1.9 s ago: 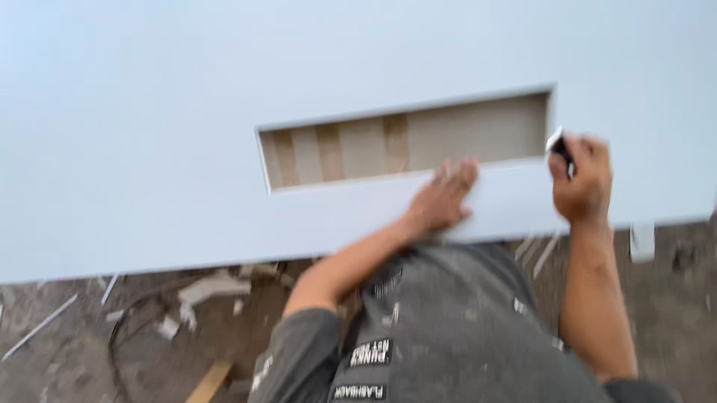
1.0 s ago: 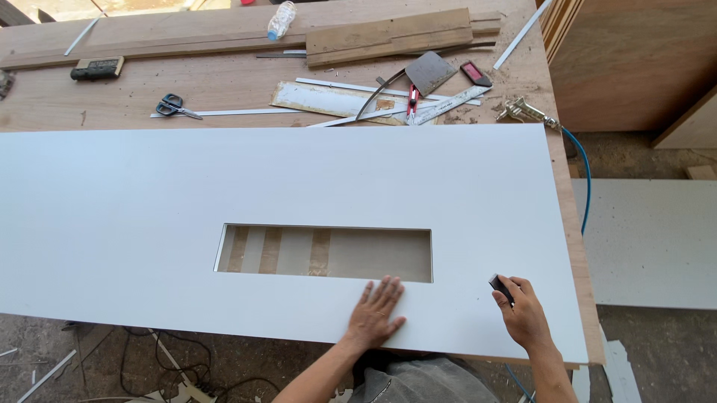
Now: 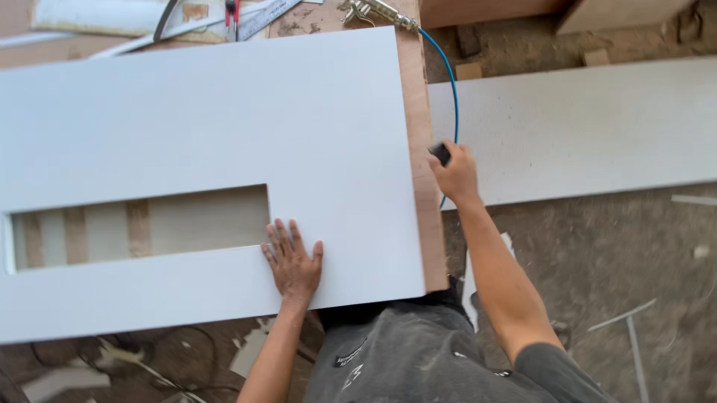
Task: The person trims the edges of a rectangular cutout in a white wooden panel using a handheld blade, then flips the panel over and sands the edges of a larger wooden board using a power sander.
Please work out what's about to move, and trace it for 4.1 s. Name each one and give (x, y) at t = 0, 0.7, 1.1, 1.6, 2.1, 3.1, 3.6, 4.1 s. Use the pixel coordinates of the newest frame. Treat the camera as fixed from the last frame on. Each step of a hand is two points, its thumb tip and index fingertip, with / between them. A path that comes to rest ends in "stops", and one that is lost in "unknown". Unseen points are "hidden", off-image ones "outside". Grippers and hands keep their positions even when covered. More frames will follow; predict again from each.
white and plywood door panel with rectangular cutout: (168, 168) (168, 168) (213, 205) (252, 272) (247, 377) (284, 302) (126, 268) (147, 316)
dark handheld trimming blade: (440, 153) outside stops
left hand: (325, 246)/(296, 223) (425, 236)/(395, 223) (395, 258)/(369, 261) (382, 340)/(380, 328) (382, 393)/(389, 377) (415, 369)/(422, 357) (409, 363)/(429, 351) (392, 368)/(407, 361)
right hand: (428, 159)/(442, 144) (359, 1)/outside (356, 57)/(365, 31) (369, 101)/(383, 73) (397, 165)/(406, 132) (422, 128)/(424, 104) unknown

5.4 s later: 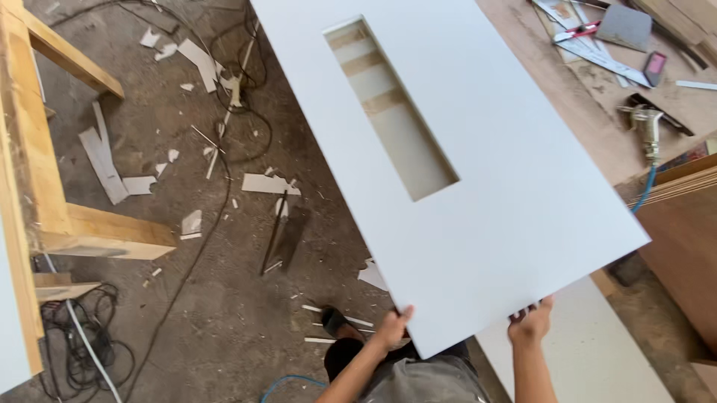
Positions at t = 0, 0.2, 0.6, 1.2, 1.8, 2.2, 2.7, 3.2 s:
white and plywood door panel with rectangular cutout: (437, 112) (451, 126) (453, 117) (392, 38) outside outside outside outside
left hand: (410, 303)/(411, 305) (362, 326)/(362, 325) (278, 284)/(285, 285) (230, 44)/(241, 52) outside outside outside outside
right hand: (551, 291)/(534, 285) (484, 313)/(478, 313) (489, 310)/(499, 322) (421, 197)/(434, 200) (292, 80)/(295, 111) (305, 72)/(308, 88) (268, 57)/(271, 74) (214, 38)/(221, 56)

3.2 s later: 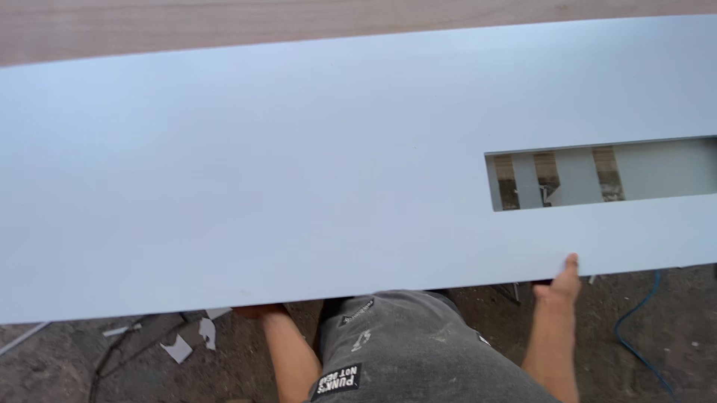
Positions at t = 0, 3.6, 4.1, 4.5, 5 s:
white and plywood door panel with rectangular cutout: (370, 168) hidden outside outside (315, 54)

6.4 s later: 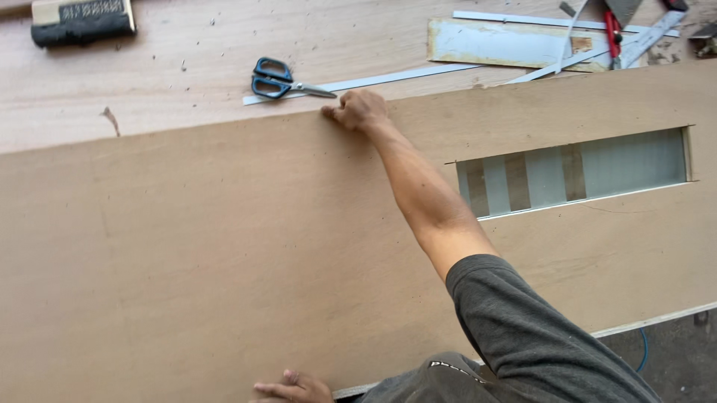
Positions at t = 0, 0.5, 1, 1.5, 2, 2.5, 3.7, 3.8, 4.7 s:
white and plywood door panel with rectangular cutout: (336, 246) (336, 252) (327, 253) (344, 234) (354, 230) (335, 247) (381, 272) (397, 282) (256, 130)
right hand: (319, 108)/(347, 119) (323, 104)/(340, 109) (317, 107)/(342, 115) (564, 300)/(603, 310) (556, 319)/(544, 314) unknown

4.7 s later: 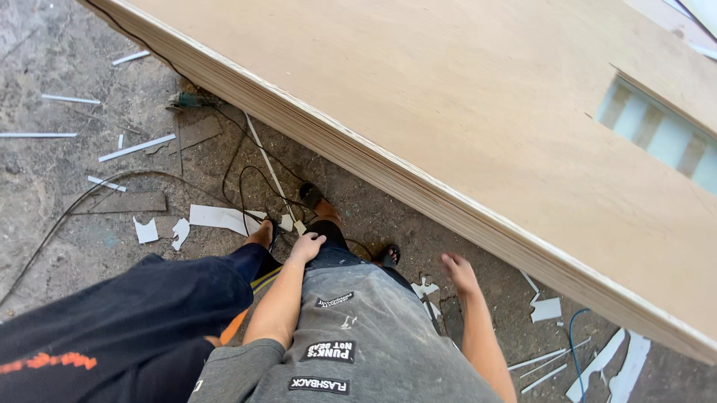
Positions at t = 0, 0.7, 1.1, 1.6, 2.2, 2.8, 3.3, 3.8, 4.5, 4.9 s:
teal power sander: (193, 101) (193, 101) (193, 101) (193, 101) (193, 101) (211, 104) (182, 127) (64, 80) (370, 56) (679, 96)
left hand: (326, 236)/(317, 236) (181, 194)/(177, 207) (126, 159)/(124, 178) outside (112, 78)/(117, 82) (209, 113)/(208, 96) (183, 129)/(186, 129) (82, 76)/(54, 96) (354, 44)/(315, 69) (572, 99)/(588, 108)
right hand: (442, 259)/(439, 261) (177, 100)/(179, 103) (68, 16)/(67, 3) (56, 40)/(76, 44) (70, 150)/(87, 166) (119, 179)/(128, 184) (112, 166)/(130, 177) (75, 128)/(90, 143) (319, 49)/(369, 49) outside/(691, 52)

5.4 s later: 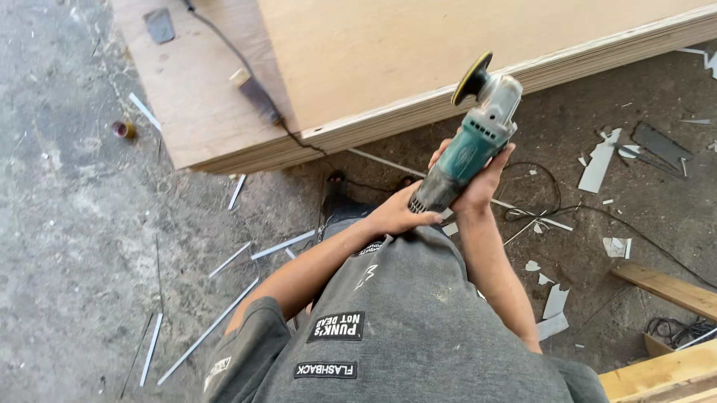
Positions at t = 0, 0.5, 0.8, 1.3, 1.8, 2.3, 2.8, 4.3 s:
teal power sander: (468, 151) outside outside outside outside outside outside outside
left hand: (438, 221)/(438, 193) (511, 54)/(499, 43) outside outside outside outside outside outside
right hand: (508, 153)/(454, 132) outside outside outside outside outside outside outside

